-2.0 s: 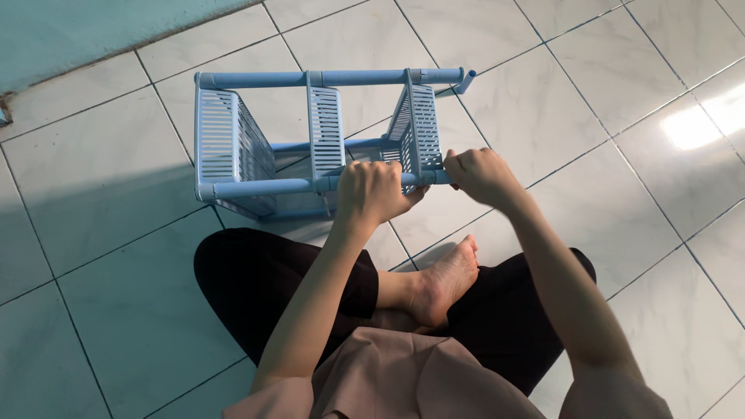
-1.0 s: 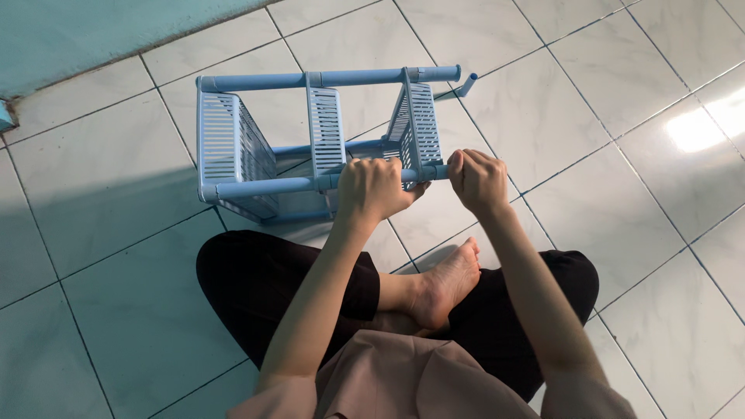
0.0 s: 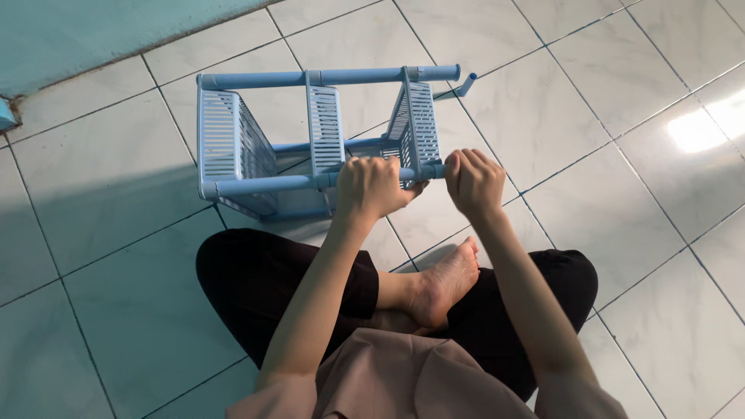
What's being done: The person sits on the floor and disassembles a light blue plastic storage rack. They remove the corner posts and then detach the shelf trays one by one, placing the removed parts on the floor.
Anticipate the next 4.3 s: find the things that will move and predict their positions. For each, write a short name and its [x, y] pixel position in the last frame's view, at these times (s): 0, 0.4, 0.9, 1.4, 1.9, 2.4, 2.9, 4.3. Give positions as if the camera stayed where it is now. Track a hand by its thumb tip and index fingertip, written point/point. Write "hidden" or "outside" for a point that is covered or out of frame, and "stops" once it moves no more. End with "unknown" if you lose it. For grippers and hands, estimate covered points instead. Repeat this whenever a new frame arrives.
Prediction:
short blue plastic leg tube: [448, 170] [449, 169] [471, 169] [480, 202] [516, 203] [482, 200] [482, 178] [467, 92]
left hand: [430, 183]/[390, 179] [430, 183]/[391, 180] [428, 186]/[390, 180] [425, 180]/[387, 179] [426, 180]/[389, 161] [456, 235]/[451, 233] [442, 238]/[437, 237] [437, 243]/[434, 241]
right hand: [452, 153]/[453, 168] [451, 149]/[459, 178] [463, 156]/[480, 178] [471, 192]/[486, 208] [527, 195]/[503, 208] [464, 204]/[471, 203] [459, 190]/[466, 182] [450, 115]/[458, 120]

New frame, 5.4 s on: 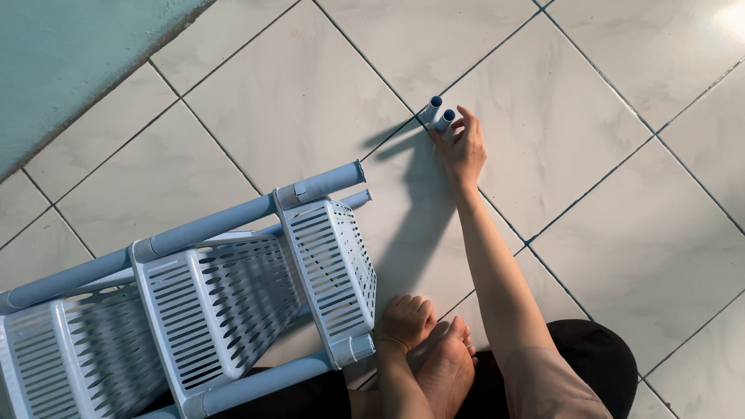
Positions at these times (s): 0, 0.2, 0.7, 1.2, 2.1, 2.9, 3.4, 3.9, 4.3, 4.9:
light blue plastic storage rack: [198, 312] [198, 312] [198, 312] [198, 312] [176, 337] [235, 282] [237, 230] [240, 225] [229, 247] [206, 301]
short blue plastic leg tube: [335, 179] [335, 179] [335, 179] [335, 179] [335, 179] [335, 179] [335, 179] [335, 179] [335, 179] [389, 328]
left hand: [430, 311]/[424, 314] [430, 312]/[424, 314] [429, 310]/[422, 313] [440, 315]/[425, 313] outside [324, 356]/[319, 359] [337, 308]/[316, 297] [338, 289]/[315, 277] [341, 323]/[330, 308] [355, 363]/[315, 355]
right hand: [432, 132]/[460, 108] [431, 133]/[457, 109] [436, 136]/[481, 108] [454, 243]/[454, 226] [448, 271]/[447, 251] [449, 274]/[448, 255] [453, 280]/[448, 265] [452, 279]/[447, 265] [453, 277]/[449, 264] [374, 365]/[374, 357]

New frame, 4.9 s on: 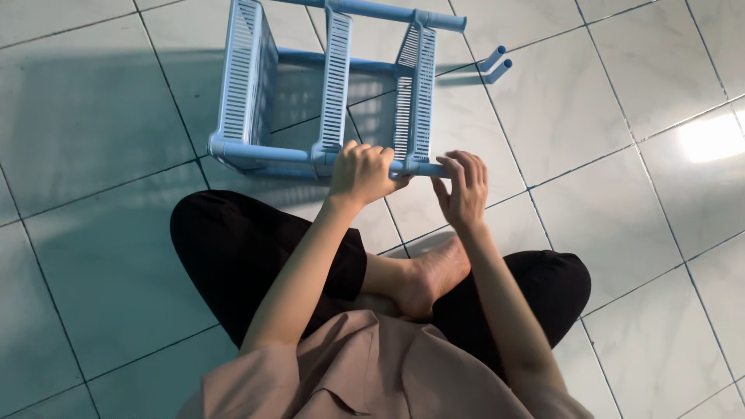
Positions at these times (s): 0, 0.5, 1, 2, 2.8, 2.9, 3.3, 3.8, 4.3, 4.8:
left hand: [413, 177]/[385, 166] [413, 175]/[383, 164] [414, 176]/[384, 162] [411, 176]/[384, 164] [415, 174]/[386, 164] [397, 154]/[389, 158] [414, 174]/[387, 164] [416, 170]/[387, 165] [414, 173]/[386, 164] [414, 178]/[384, 167]
right hand: [431, 174]/[441, 158] [436, 149]/[445, 170] [438, 139]/[443, 159] [439, 149]/[438, 154] [437, 137]/[444, 153] [438, 142]/[441, 154] [443, 147]/[446, 162] [437, 141]/[441, 154] [441, 146]/[448, 169] [433, 151]/[447, 177]

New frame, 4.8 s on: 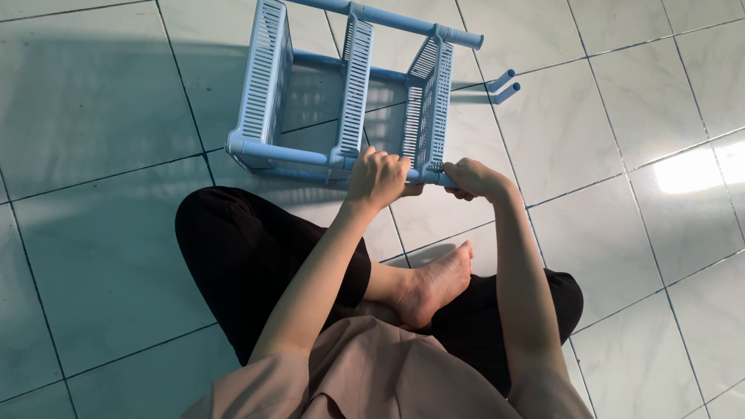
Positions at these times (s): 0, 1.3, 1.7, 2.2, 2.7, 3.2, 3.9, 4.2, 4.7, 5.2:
short blue plastic leg tube: [449, 180] [498, 206] [513, 202] [541, 177] [549, 118] [524, 101] [516, 101] [516, 100] [519, 82] [519, 82]
left hand: [425, 190]/[398, 176] [413, 218]/[409, 200] [428, 243]/[427, 238] [433, 235]/[429, 235] [424, 250]/[420, 248] [418, 252]/[416, 252] stops
right hand: [444, 166]/[455, 193] [494, 192]/[469, 198] [479, 198]/[467, 196] [475, 192]/[487, 184] [496, 141]/[503, 139] [473, 127]/[484, 120] [464, 129]/[471, 123] [465, 129]/[471, 122] [475, 135]/[489, 118] [493, 156]/[495, 149]

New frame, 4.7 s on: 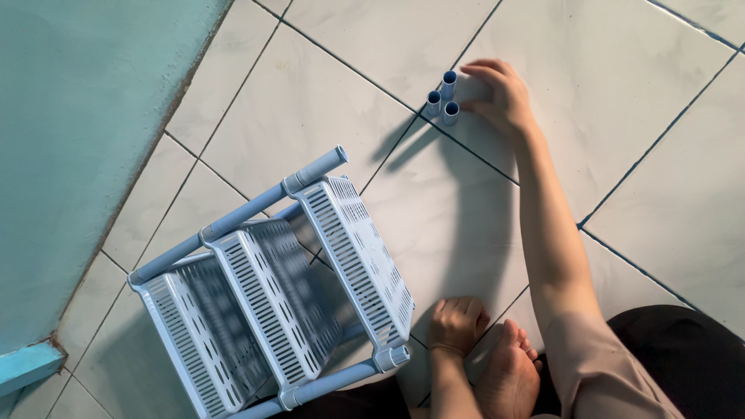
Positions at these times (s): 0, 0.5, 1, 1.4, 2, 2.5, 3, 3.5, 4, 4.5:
light blue plastic storage rack: [271, 303] [271, 303] [271, 303] [271, 303] [236, 305] [238, 321] [258, 291] [262, 247] [263, 250] outside
left hand: [481, 308]/[474, 314] [479, 305]/[472, 312] [483, 292]/[476, 296] [406, 394]/[397, 390] [305, 349]/[315, 351] [323, 375]/[328, 374] [354, 355]/[352, 352] [385, 300]/[358, 293] [380, 290]/[353, 285] outside
right hand: [463, 107]/[464, 71] [506, 122]/[500, 114] [479, 223]/[476, 198] [484, 238]/[479, 213] [481, 248]/[473, 221] [480, 241]/[473, 215] stops

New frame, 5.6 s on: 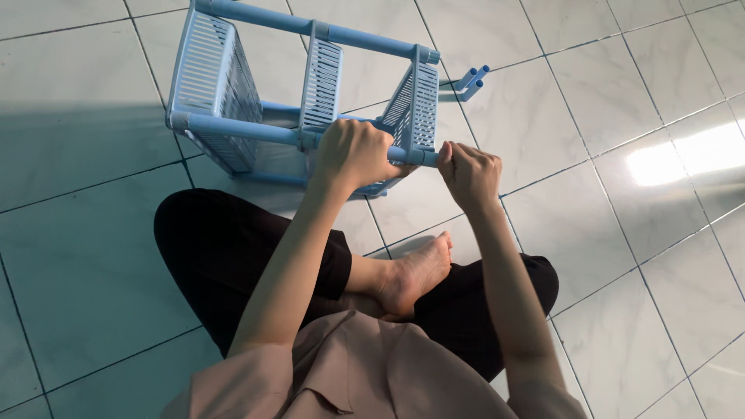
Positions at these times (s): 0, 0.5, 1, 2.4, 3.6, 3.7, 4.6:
light blue plastic storage rack: [312, 107] [314, 106] [311, 107] [310, 105] [299, 99] [294, 102] [277, 109]
short blue plastic leg tube: [438, 159] [440, 162] [430, 156] [442, 161] [509, 223] [531, 228] [495, 213]
left hand: [421, 167]/[373, 158] [416, 172]/[373, 159] [422, 168]/[374, 155] [417, 170]/[376, 155] [400, 166]/[363, 154] [398, 164]/[361, 150] [433, 232]/[430, 232]
right hand: [445, 142]/[448, 161] [441, 137]/[454, 176] [441, 136]/[445, 162] [441, 138]/[448, 171] [535, 211]/[515, 225] [548, 219]/[523, 232] [478, 218]/[487, 216]

